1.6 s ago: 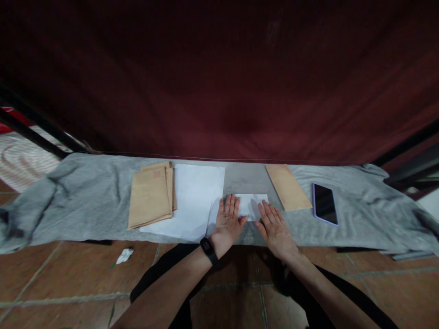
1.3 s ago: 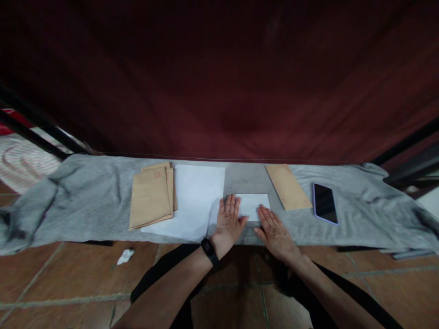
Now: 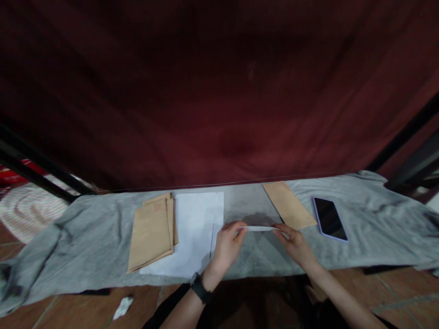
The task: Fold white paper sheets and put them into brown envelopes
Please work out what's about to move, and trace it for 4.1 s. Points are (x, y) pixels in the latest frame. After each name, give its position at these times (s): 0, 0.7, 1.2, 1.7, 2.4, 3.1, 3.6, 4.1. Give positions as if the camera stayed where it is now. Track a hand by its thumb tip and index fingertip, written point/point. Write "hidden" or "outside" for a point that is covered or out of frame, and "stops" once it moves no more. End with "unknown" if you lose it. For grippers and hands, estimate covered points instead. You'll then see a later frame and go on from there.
folded white paper sheet: (260, 228) (256, 226) (256, 222) (255, 226) (255, 229) (258, 230) (257, 229) (259, 203)
left hand: (244, 228)/(246, 228) (242, 228)/(238, 217) (254, 234)/(251, 220) (262, 243)/(251, 221) (261, 245)/(253, 223) (255, 243)/(249, 223) (241, 229)/(242, 217) (236, 215)/(241, 214)
right hand: (275, 231)/(270, 230) (264, 228)/(260, 213) (256, 239)/(254, 222) (263, 240)/(259, 222) (268, 247)/(271, 225) (273, 242)/(273, 228) (263, 228)/(260, 213) (275, 214)/(266, 212)

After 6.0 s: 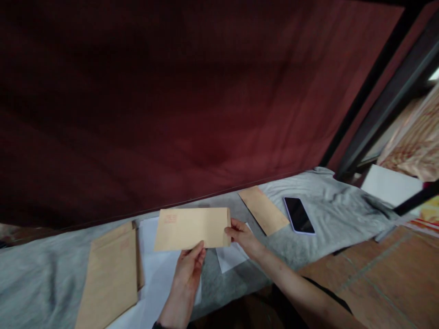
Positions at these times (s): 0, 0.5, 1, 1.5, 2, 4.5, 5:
brown envelope: (193, 228) (196, 228) (202, 234) (203, 245) (204, 246) (223, 256) (230, 263)
left hand: (203, 244)/(196, 241) (203, 245)/(197, 239) (219, 252)/(210, 224) (215, 258)/(215, 225) (210, 258)/(211, 225) (231, 271)/(235, 240) (235, 285)/(240, 248)

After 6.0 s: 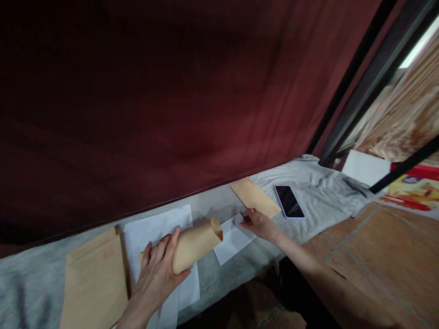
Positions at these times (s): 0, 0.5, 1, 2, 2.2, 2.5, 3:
folded white paper sheet: (233, 239) (229, 242) (233, 212) (237, 222) (237, 224) (239, 228) hidden
brown envelope: (183, 250) (186, 251) (184, 251) (193, 244) (199, 243) (205, 242) (208, 240)
left hand: (181, 263)/(178, 231) (181, 267)/(179, 232) (182, 268)/(178, 232) (192, 260)/(191, 228) (200, 260)/(200, 227) (205, 259)/(205, 226) (204, 254)/(203, 224)
right hand: (242, 223)/(243, 217) (241, 231)/(242, 225) (249, 208)/(251, 211) (244, 216)/(248, 222) unknown

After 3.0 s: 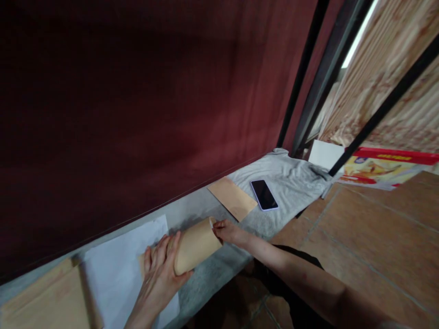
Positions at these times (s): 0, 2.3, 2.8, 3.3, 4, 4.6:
brown envelope: (185, 250) (182, 226) (184, 226) (190, 224) (202, 229) (202, 235)
left hand: (184, 265)/(177, 234) (194, 242)/(192, 235) (191, 244)/(186, 245) (205, 243)/(199, 234) (204, 255)/(188, 237) (194, 242)/(191, 232)
right hand: (209, 233)/(210, 239) (207, 225)/(208, 229) (212, 225)/(212, 228) (212, 222)/(212, 225) (222, 234)/(221, 235) (207, 252)/(203, 232)

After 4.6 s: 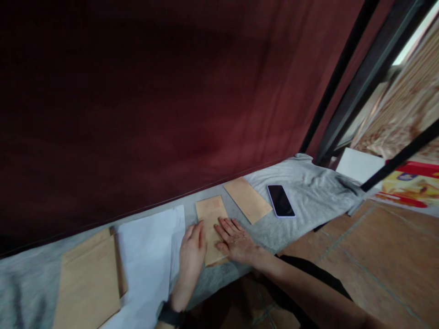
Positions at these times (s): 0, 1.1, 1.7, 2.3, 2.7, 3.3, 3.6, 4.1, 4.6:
left hand: (207, 234)/(205, 224) (220, 234)/(222, 219) (221, 265)/(223, 248) (214, 261)/(220, 252) (212, 260)/(218, 253) (218, 249)/(222, 234) (223, 216)/(225, 204) (223, 259)/(229, 241) (229, 282)/(226, 255)
right hand: (218, 246)/(215, 227) (234, 255)/(220, 245) (236, 257)/(224, 249) (227, 271)/(215, 257) (225, 282)/(218, 259) (237, 267)/(228, 253) stops

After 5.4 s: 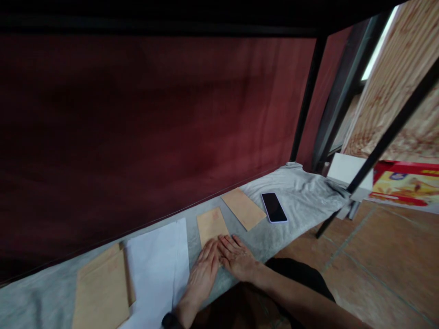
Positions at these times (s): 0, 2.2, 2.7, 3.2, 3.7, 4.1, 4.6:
left hand: (216, 259)/(219, 245) (224, 271)/(224, 252) (225, 270)/(221, 251) (231, 274)/(225, 252) (228, 280)/(222, 255) (232, 287)/(229, 256) (233, 287)/(227, 258)

